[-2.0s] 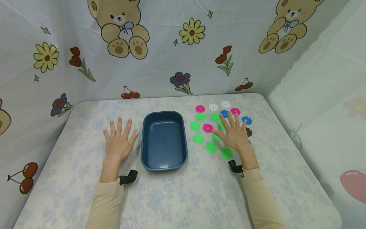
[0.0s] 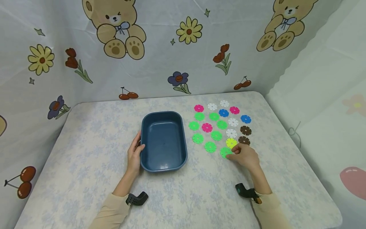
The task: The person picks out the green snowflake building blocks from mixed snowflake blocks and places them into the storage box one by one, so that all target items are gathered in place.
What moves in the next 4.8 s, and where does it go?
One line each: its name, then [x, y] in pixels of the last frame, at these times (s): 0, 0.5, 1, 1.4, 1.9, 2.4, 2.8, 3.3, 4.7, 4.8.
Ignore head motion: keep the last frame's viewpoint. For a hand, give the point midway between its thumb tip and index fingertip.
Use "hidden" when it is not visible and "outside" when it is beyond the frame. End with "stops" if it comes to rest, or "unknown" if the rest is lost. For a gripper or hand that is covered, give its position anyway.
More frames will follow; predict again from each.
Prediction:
green snowflake block: [226, 153] [226, 152] [225, 151] [227, 151] [211, 133] [166, 125] [158, 128] stops
right hand: [233, 156] [232, 156] [231, 155] [233, 154] [217, 133] [173, 125] [164, 127] [162, 128] [189, 123] [198, 125]

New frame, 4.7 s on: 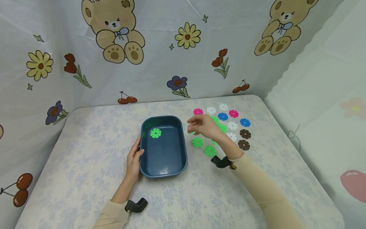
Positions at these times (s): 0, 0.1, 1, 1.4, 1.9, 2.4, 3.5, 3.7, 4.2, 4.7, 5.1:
green snowflake block: [210, 151] [210, 151] [210, 151] [210, 151] [211, 151] [209, 144] [158, 138] [158, 141] [157, 144] stops
right hand: [189, 127] [197, 129] [217, 147] [215, 152] [217, 150] [215, 143] [164, 137] [163, 139] stops

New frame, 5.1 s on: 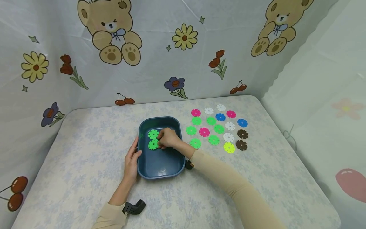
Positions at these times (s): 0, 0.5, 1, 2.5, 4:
green snowflake block: [196, 144] [196, 144] [196, 144] [195, 143] [180, 130]
right hand: [159, 142] [159, 142] [160, 138] [200, 144] [187, 130]

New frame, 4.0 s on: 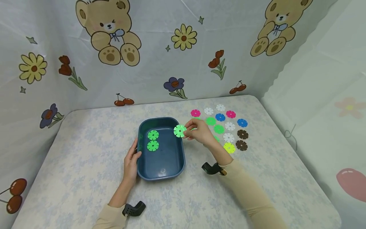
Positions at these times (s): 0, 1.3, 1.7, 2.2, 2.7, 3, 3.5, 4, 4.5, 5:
green snowflake block: [180, 131] [154, 155] stops
right hand: [186, 131] [159, 155] [158, 156] [158, 157] [158, 157] [158, 156] [174, 141] [217, 132] [219, 139] [218, 141]

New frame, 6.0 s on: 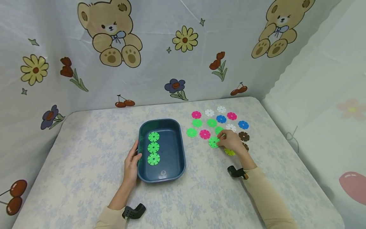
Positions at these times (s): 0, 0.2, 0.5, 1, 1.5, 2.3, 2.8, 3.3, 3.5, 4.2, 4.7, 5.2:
green snowflake block: [214, 142] [214, 142] [213, 140] [203, 137] [178, 143] [154, 166] [154, 172] stops
right hand: [220, 142] [220, 141] [219, 139] [209, 136] [184, 142] [160, 164] [160, 170] [160, 171] [160, 171] [165, 156] [213, 121] [226, 122]

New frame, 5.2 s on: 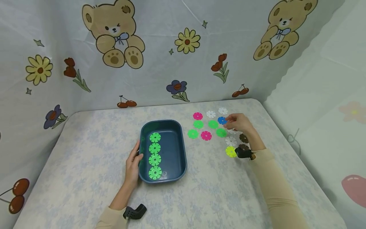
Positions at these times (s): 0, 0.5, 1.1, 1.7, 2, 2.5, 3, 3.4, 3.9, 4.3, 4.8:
green snowflake block: [221, 133] [221, 132] [221, 132] [215, 129] [202, 133] [176, 153] [167, 163] [169, 169] stops
right hand: [227, 123] [225, 131] [225, 132] [221, 128] [207, 131] [179, 149] [170, 159] [170, 165] stops

